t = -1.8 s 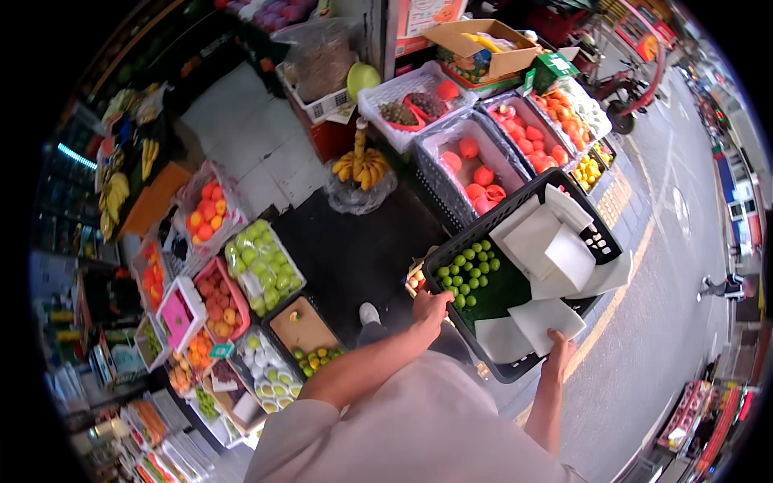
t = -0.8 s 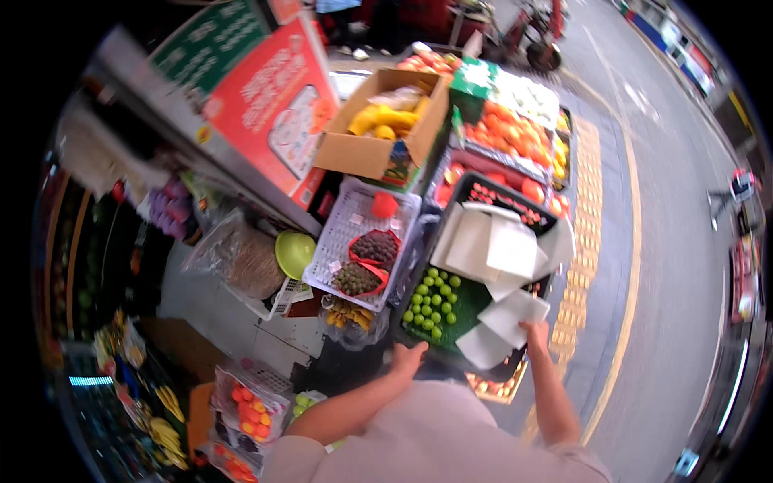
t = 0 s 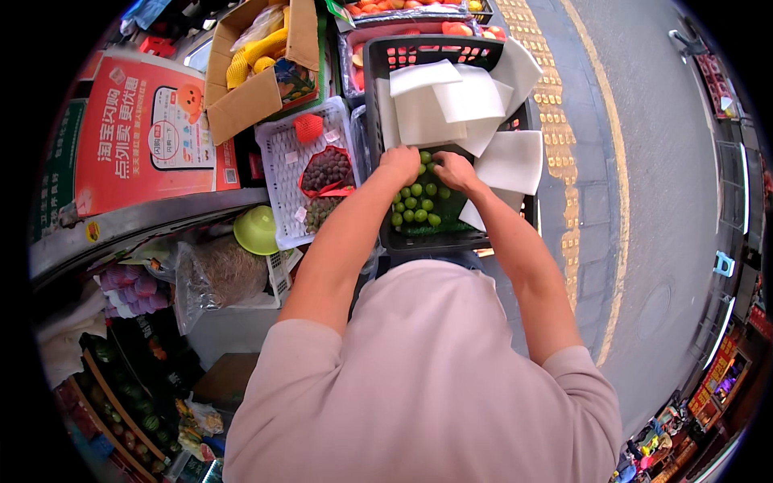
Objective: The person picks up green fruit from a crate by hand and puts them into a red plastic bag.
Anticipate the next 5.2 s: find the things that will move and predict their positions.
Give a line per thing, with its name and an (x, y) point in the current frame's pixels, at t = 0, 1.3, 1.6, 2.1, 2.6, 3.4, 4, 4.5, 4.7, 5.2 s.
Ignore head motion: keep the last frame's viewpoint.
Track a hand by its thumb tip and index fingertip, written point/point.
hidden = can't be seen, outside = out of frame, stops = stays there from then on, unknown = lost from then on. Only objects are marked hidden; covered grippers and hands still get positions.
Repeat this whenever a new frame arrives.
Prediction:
left hand: (407, 166)/(407, 155) (428, 210)/(414, 201) (432, 204)/(417, 204) (424, 198)/(413, 194) (421, 200)/(412, 189) (413, 187)/(406, 178) (468, 189)/(459, 178) (574, 307)/(570, 296) (575, 318)/(571, 307) (556, 320)/(553, 308)
right hand: (436, 169)/(436, 159) (420, 192)/(417, 199) (424, 192)/(419, 197) (421, 190)/(419, 198) (412, 187)/(405, 196) (412, 178)/(418, 181) (464, 227)/(465, 216) (541, 320)/(534, 319) (503, 381)/(498, 378) (488, 365)/(482, 362)

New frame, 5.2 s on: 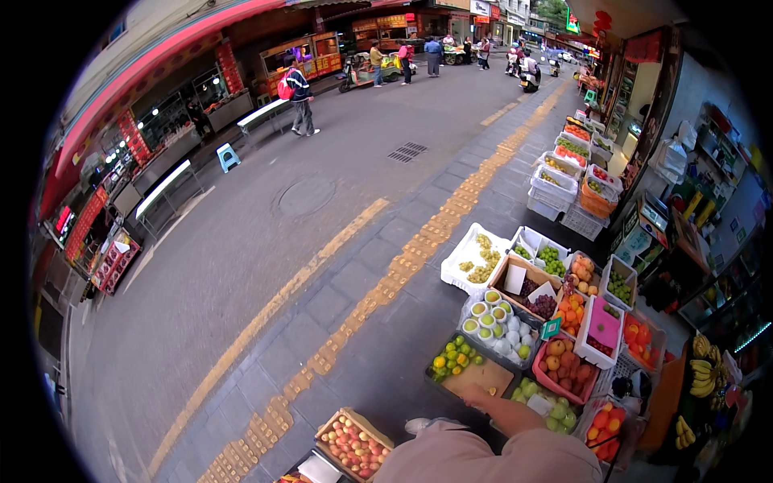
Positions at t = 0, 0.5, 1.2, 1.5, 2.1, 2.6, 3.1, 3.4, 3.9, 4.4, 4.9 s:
left hand: (353, 438)/(350, 442) (353, 438)/(351, 442) (355, 422)/(351, 428) (358, 415)/(355, 421) (341, 434)/(339, 441) outside outside outside outside outside outside
right hand: (458, 394)/(460, 399) (443, 386)/(448, 391) (448, 386)/(454, 386) (455, 381)/(458, 378) (447, 392)/(452, 390) (429, 386)/(431, 379) outside/(324, 482) outside outside outside outside

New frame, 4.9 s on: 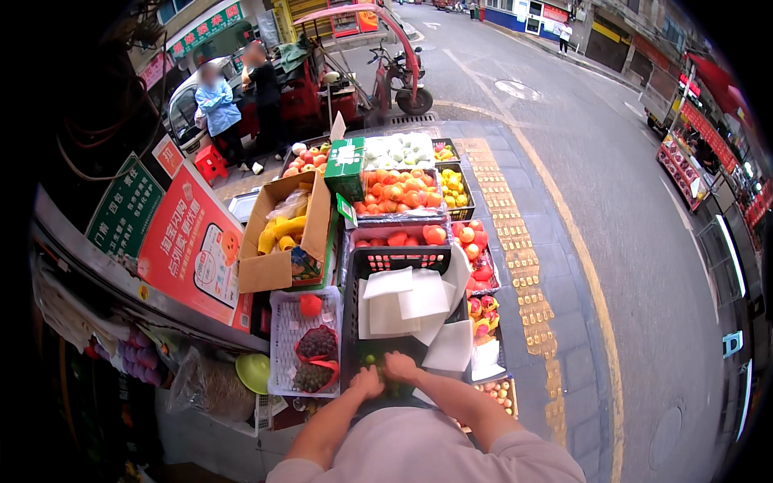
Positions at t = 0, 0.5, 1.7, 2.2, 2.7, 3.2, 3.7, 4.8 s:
left hand: (382, 384)/(373, 370) (392, 383)/(385, 371) (279, 366)/(277, 362) (179, 349)/(179, 350) (116, 351)/(115, 353) (108, 349)/(108, 354) (77, 352)/(78, 357) (79, 354)/(78, 360)
right hand: (385, 365)/(389, 361) (393, 373)/(396, 376) (389, 387)/(391, 372) (396, 389)/(395, 368) (406, 385)/(405, 369) (408, 391)/(408, 373) (407, 375)/(412, 366) (412, 374)/(418, 367)

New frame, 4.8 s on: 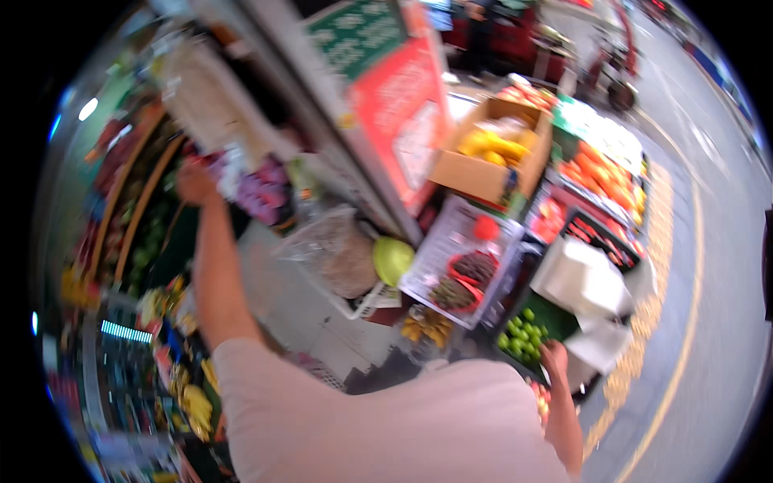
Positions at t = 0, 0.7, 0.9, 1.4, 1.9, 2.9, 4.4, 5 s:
left hand: (207, 151)/(201, 158) (204, 144)/(200, 149) (195, 148)/(197, 153) (192, 148)/(188, 153) (247, 163)/(242, 166) (520, 404)/(523, 401) outside outside
right hand: (546, 349)/(552, 346) (539, 355)/(546, 350) (539, 355)/(542, 349) (538, 361)/(537, 360) (553, 343)/(551, 347) (552, 416)/(554, 410) outside outside

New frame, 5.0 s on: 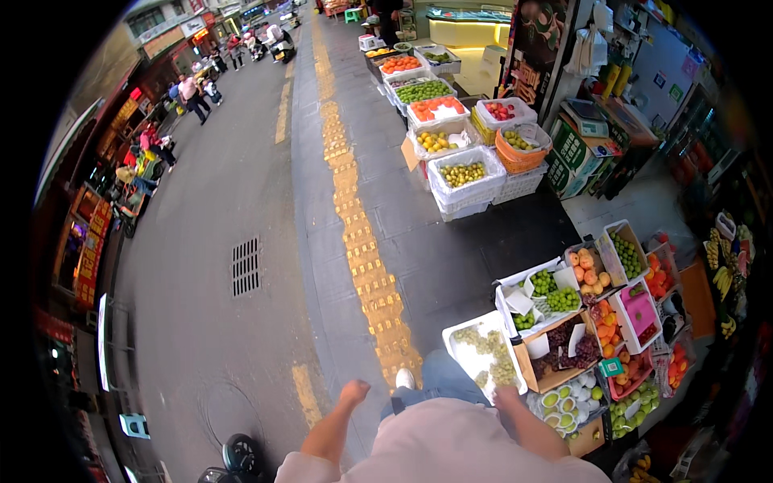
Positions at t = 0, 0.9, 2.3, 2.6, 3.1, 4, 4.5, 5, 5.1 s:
red plastic bag: hidden hidden (648, 278) (648, 278) (648, 278) (648, 279) (661, 265) (682, 238) (684, 230)
left hand: (368, 385)/(364, 385) (469, 186)/(466, 189) (599, 161)/(597, 160) (610, 162)/(608, 164) (623, 169)/(621, 169) (627, 171)/(625, 172) (623, 172)/(621, 172) (626, 175)/(623, 175) (628, 177)/(624, 178)
right hand: (494, 387)/(494, 390) (562, 193)/(559, 197) (664, 252)/(662, 256) (657, 262)/(657, 265) (671, 256)/(669, 257) (653, 273)/(652, 277) (667, 263)/(666, 267) (691, 239)/(689, 238) (694, 233)/(694, 232)

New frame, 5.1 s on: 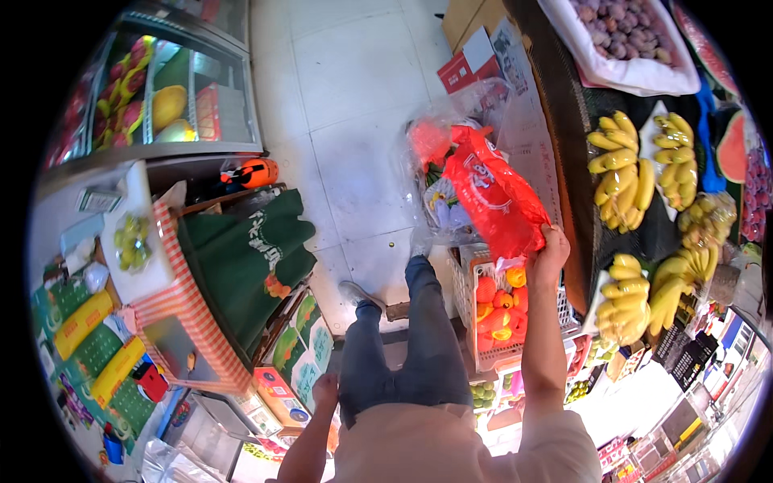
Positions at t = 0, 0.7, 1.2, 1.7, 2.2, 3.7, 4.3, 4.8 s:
red plastic bag: (495, 197) (397, 264) (336, 278) (294, 297) (281, 312) outside outside outside
left hand: (333, 374)/(334, 376) (381, 320)/(379, 284) (330, 369)/(321, 337) (295, 385)/(278, 356) (283, 382)/(272, 352) outside outside outside
right hand: (547, 225)/(543, 231) (376, 358)/(384, 357) (408, 235)/(382, 236) (329, 278)/(311, 259) (339, 380)/(319, 350) outside outside outside

